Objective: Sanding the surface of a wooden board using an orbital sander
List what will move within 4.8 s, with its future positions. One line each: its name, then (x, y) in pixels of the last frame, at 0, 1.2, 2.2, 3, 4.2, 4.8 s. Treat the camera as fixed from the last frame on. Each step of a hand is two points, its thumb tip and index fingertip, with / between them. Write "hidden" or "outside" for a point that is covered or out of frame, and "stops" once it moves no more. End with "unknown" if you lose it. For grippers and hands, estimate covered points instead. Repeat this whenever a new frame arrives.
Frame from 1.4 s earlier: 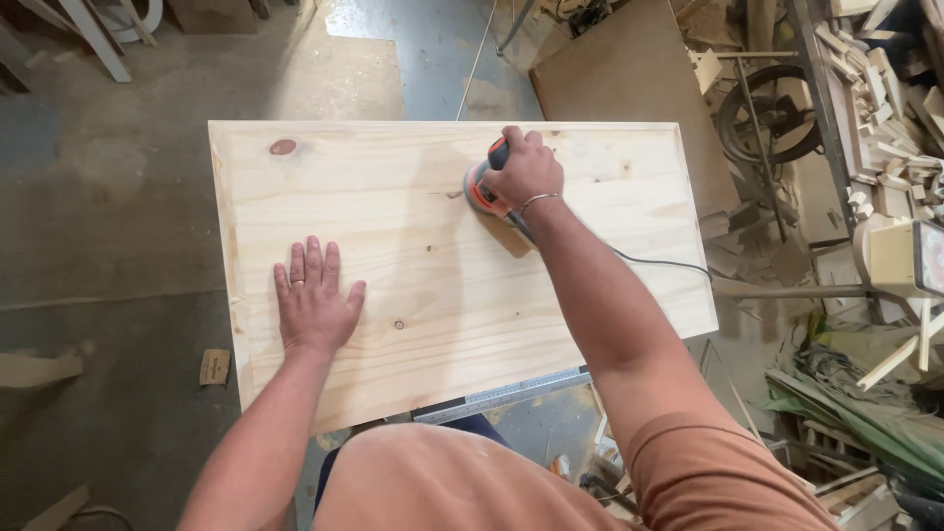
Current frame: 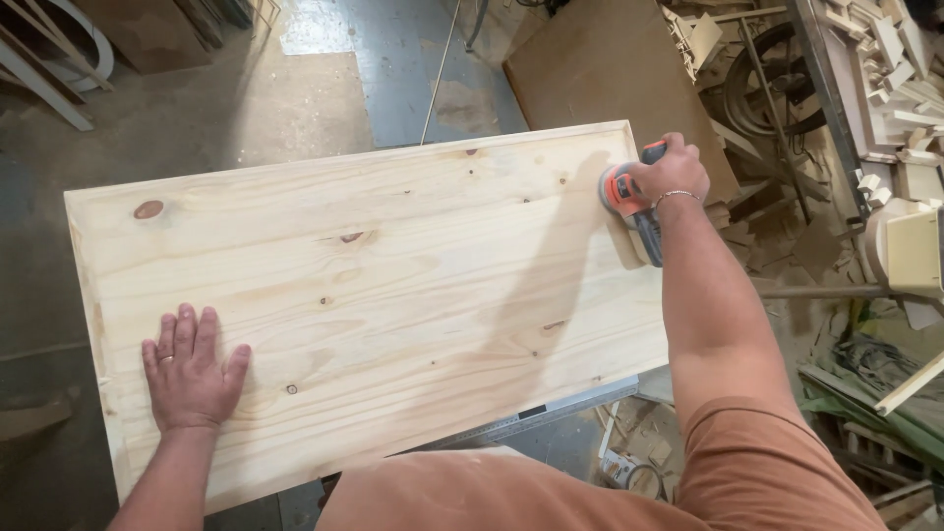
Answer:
grey and orange corded orbital sander: (631, 187) (471, 255) (239, 315) (247, 420) (304, 453) (356, 409)
left hand: (243, 346)/(208, 308) (249, 344)/(213, 307) (309, 434)/(281, 384) (170, 438)/(104, 423) (308, 470)/(279, 421) (366, 428)/(326, 387)
right hand: (638, 170)/(654, 152) (467, 249)/(485, 206) (234, 324)/(220, 273) (253, 442)/(225, 396) (379, 425)/(387, 379) (693, 411)/(695, 417)

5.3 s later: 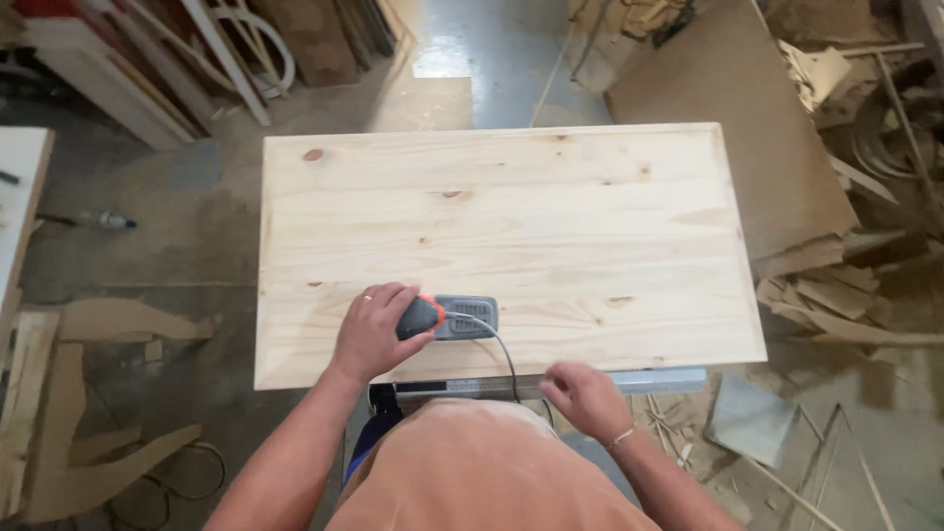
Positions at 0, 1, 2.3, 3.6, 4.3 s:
grey and orange corded orbital sander: (428, 316) (280, 298) (225, 285) (227, 269) (252, 276)
left hand: (433, 333)/(417, 288) (283, 323)/(293, 340) (281, 345)/(283, 349) (270, 344)/(269, 355) (272, 343)/(271, 355)
right hand: (544, 390)/(552, 389) (286, 311)/(270, 268) (235, 298)/(213, 256) (240, 288)/(214, 242) (262, 291)/(243, 241)

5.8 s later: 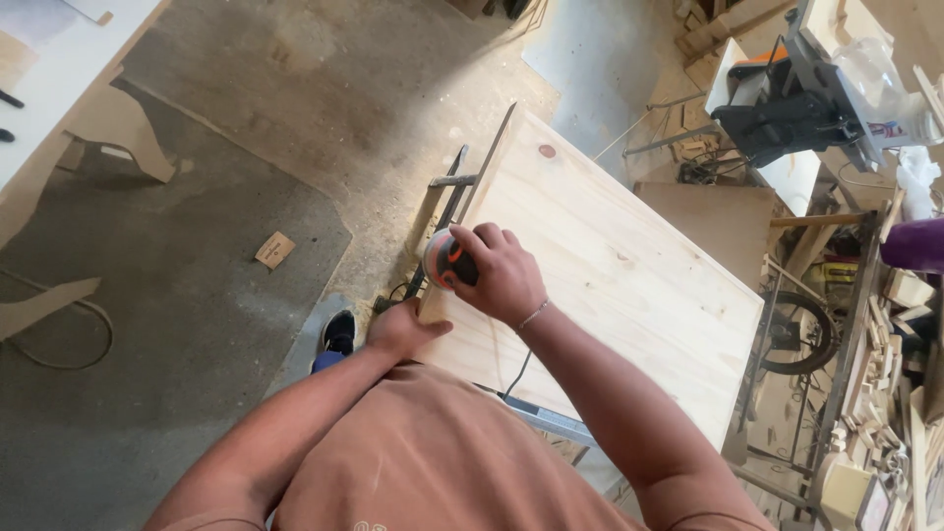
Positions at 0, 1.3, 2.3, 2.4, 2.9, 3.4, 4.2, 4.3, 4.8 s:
grey and orange corded orbital sander: (451, 260) (493, 179) (456, 283) (456, 270) (484, 205) (503, 170) (496, 192) (498, 196) (487, 207)
right hand: (454, 283)/(454, 230) (490, 186)/(506, 131) (463, 303)/(456, 257) (460, 291)/(457, 241) (485, 218)/(498, 163) (503, 168)/(525, 117) (492, 194)/(507, 159) (493, 198)/(510, 163) (483, 214)/(497, 177)

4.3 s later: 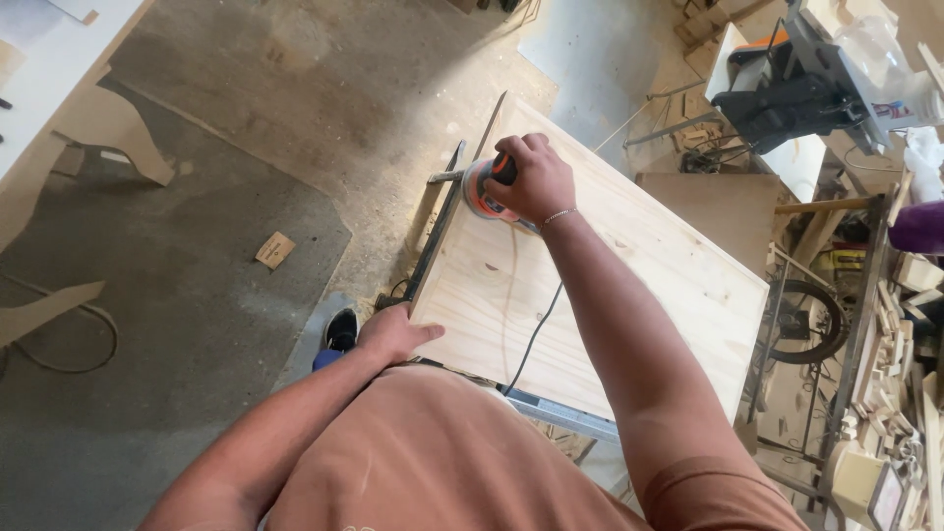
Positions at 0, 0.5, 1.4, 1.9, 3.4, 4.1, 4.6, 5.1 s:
grey and orange corded orbital sander: (491, 184) (480, 196) (492, 188) (480, 188) (454, 233) (483, 195) (472, 257) (521, 328)
left hand: (443, 332)/(420, 327) (444, 332)/(419, 326) (442, 332)/(418, 327) (444, 331)/(420, 326) (442, 330)/(421, 325) (439, 330)/(420, 322) (444, 333)/(415, 321) (445, 335)/(447, 287)
right hand: (486, 186)/(502, 150) (476, 203)/(490, 164) (486, 185)/(506, 149) (475, 191)/(490, 153) (459, 255)/(461, 205) (481, 197)/(498, 152) (469, 271)/(479, 222) (511, 341)/(537, 293)

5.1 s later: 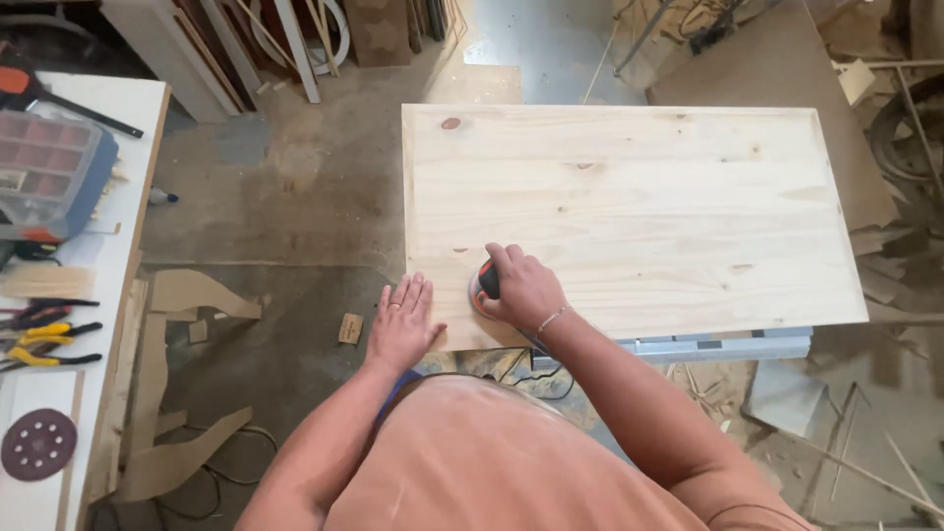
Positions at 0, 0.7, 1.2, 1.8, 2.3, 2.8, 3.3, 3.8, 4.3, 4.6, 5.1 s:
grey and orange corded orbital sander: (488, 285) (434, 280) (410, 300) (381, 227) (384, 175) (390, 230) (386, 255) (377, 189) (383, 185) (383, 222) (389, 259)
left hand: (446, 324)/(429, 284) (416, 235)/(412, 194) (421, 187)/(414, 146) (416, 152)/(416, 103) (414, 152)/(417, 106) stops
right hand: (484, 300)/(487, 249) (424, 294)/(452, 255) (399, 314)/(424, 274) (369, 238)/(402, 208) (372, 182)/(404, 154) (374, 242)/(404, 215) (371, 270)/(395, 240) (363, 198)/(392, 170) (372, 198)/(395, 163) (376, 244)/(390, 205) (376, 274)/(398, 246)

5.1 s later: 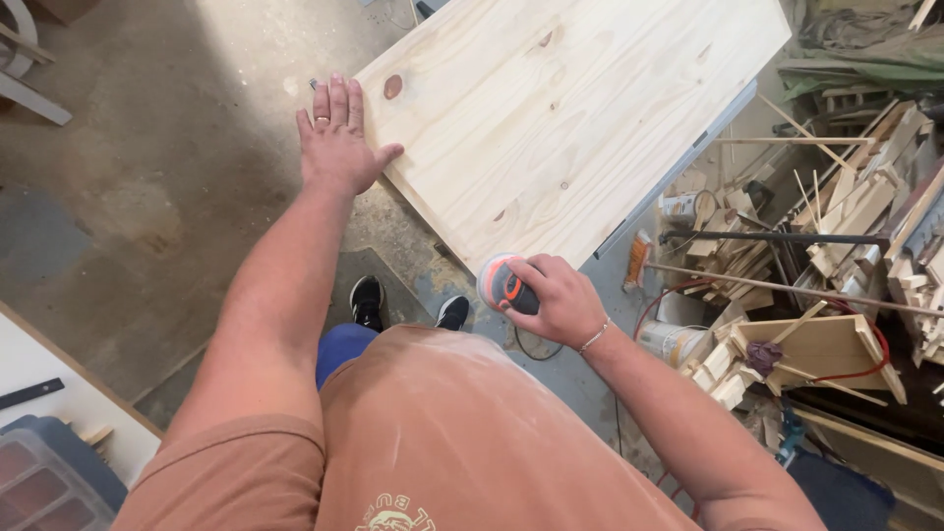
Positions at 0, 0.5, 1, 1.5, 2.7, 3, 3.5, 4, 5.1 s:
grey and orange corded orbital sander: (507, 285) (462, 251) (457, 237) (458, 236) (438, 204) (450, 223) (497, 270) (449, 232) (476, 241)
right hand: (506, 306)/(508, 268) (456, 269)/(461, 226) (450, 255)/(457, 209) (452, 255)/(459, 207) (430, 220)/(439, 168) (443, 240)/(450, 193) (494, 287)/(499, 247) (441, 252)/(448, 206) (460, 246)/(469, 210)

